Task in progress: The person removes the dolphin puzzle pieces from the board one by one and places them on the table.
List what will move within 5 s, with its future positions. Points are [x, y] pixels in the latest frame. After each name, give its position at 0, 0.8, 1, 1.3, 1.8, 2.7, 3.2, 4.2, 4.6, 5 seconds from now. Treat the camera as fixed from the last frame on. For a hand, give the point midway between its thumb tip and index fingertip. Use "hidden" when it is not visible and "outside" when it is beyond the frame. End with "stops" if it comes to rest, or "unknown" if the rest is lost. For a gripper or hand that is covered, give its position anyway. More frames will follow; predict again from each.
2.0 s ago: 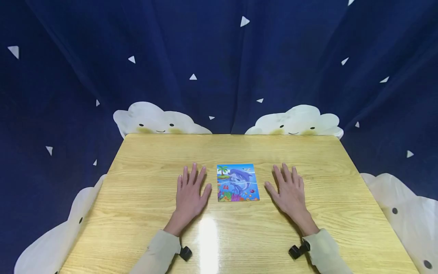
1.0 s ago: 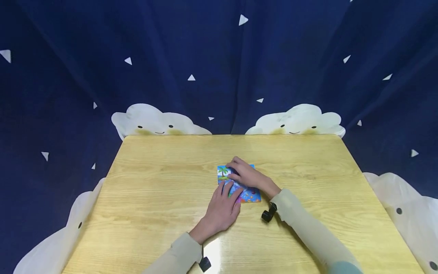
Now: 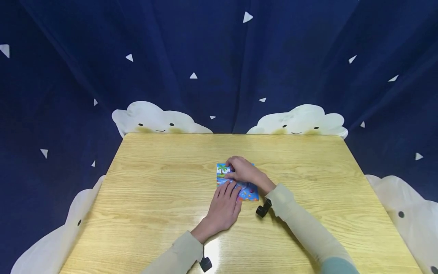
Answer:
puzzle piece with palm tree: [222, 169] [222, 169] [222, 169] [222, 169] [223, 169] [223, 170] [225, 168] [263, 157] [267, 154] [267, 154]
right hand: [227, 171] [227, 171] [227, 171] [227, 171] [228, 170] [228, 170] [231, 169] [267, 159] [271, 156] [271, 155]

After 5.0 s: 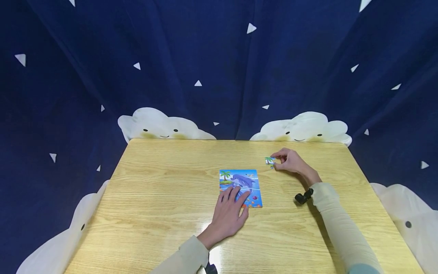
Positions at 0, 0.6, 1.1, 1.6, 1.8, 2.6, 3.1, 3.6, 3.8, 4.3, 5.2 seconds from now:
right hand: [274, 162] [275, 161] [275, 161] [263, 170] [252, 174] [244, 174] [245, 172] [243, 172] [242, 173] [242, 178] [242, 179]

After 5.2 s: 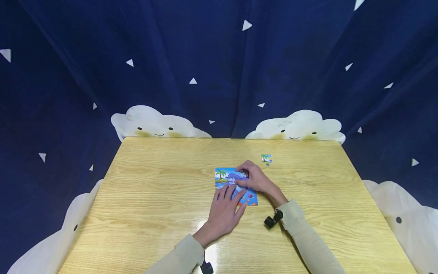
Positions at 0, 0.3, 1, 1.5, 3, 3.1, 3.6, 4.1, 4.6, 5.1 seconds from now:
puzzle piece with dolphin head: [234, 174] [235, 173] [244, 170] [255, 166] [281, 157] stops
right hand: [237, 177] [238, 176] [246, 172] [258, 168] [285, 159] [285, 159] [285, 157] [277, 165] [253, 174] [251, 175]

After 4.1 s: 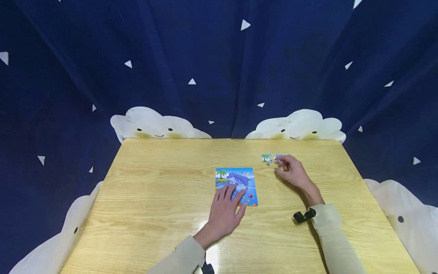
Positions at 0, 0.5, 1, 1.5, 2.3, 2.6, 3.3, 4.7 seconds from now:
right hand: [277, 165] [253, 174] [251, 176] [249, 174] [251, 171] [250, 172] [250, 173] [250, 176]

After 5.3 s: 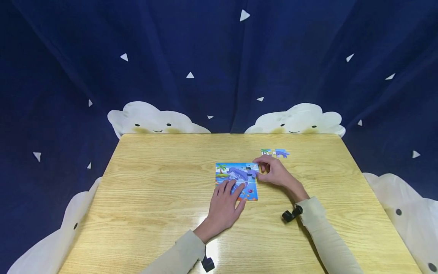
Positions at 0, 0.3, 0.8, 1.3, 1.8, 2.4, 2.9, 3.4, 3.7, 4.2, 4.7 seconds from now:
puzzle piece with sky and dolphin back: [252, 167] [259, 165] [279, 158] [291, 155] stops
right hand: [257, 169] [264, 167] [283, 159] [296, 156] [300, 154] [300, 154] [300, 154] [300, 154] [300, 154] [289, 162] [254, 178]

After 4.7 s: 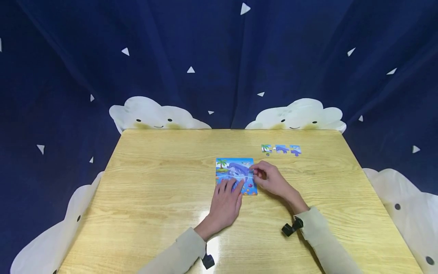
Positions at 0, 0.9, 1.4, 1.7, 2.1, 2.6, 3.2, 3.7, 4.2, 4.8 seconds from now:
puzzle piece with blue water: [222, 176] [222, 176] [222, 176] [222, 176] [222, 176] [223, 176] [224, 175] [228, 174] [232, 174] [247, 170]
right hand: [254, 173] [232, 173] [231, 174] [230, 175] [229, 174] [230, 175] [230, 176] [231, 174] [235, 173] [250, 170]

